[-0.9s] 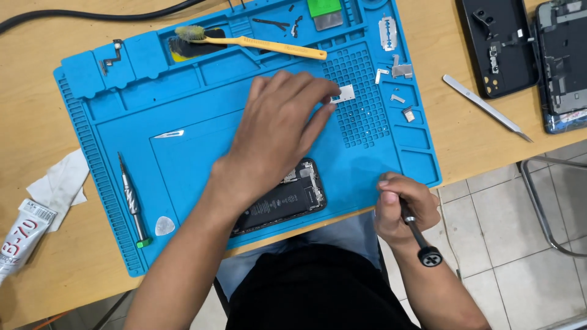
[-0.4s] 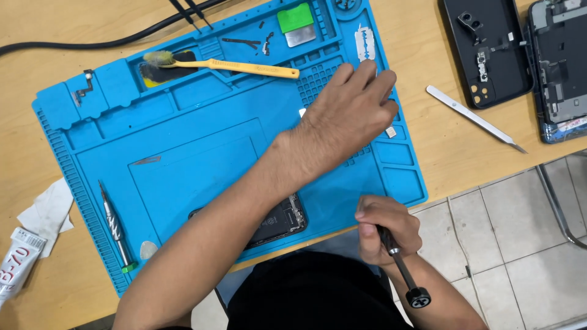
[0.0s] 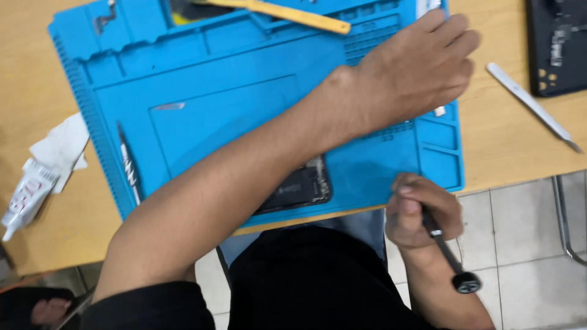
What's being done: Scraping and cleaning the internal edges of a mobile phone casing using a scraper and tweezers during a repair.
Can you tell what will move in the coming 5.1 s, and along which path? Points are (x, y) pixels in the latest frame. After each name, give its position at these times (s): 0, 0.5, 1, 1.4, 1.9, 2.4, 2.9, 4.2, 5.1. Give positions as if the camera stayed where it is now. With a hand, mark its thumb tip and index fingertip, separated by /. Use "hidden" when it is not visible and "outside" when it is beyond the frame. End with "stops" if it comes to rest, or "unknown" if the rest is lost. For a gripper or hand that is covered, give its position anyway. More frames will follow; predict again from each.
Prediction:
silver screwdriver with black cap: (440, 242) (398, 221) (269, 213) (259, 209) (267, 207) (267, 215) (265, 209) (285, 210) (284, 210)
left hand: (458, 68)/(449, 77) (154, 152)/(152, 147) (205, 195)/(207, 187) (206, 192)/(206, 186) (206, 192)/(205, 183) (238, 217)/(218, 175) (237, 214)/(223, 175) (222, 212)/(228, 173) (221, 214)/(226, 174)
right hand: (411, 200)/(404, 191) (405, 226)/(392, 197) (238, 195)/(244, 184) (235, 191)/(239, 183) (242, 186)/(250, 179) (240, 197)/(243, 187) (238, 192)/(238, 182) (256, 190)/(256, 183) (253, 191)/(254, 184)

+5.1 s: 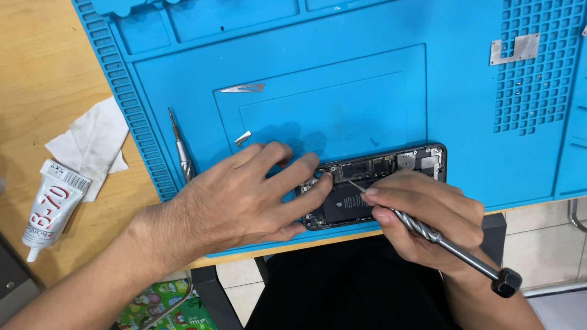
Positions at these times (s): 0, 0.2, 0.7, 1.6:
silver screwdriver with black cap: (429, 235) (431, 235) (435, 234) (417, 68)
left hand: (306, 225)/(325, 181) (310, 221)/(326, 182) (296, 229)/(318, 184) (356, 229)/(369, 167)
right hand: (374, 206)/(370, 195) (376, 206)/(371, 195) (381, 210)/(377, 194) (401, 98)/(409, 58)

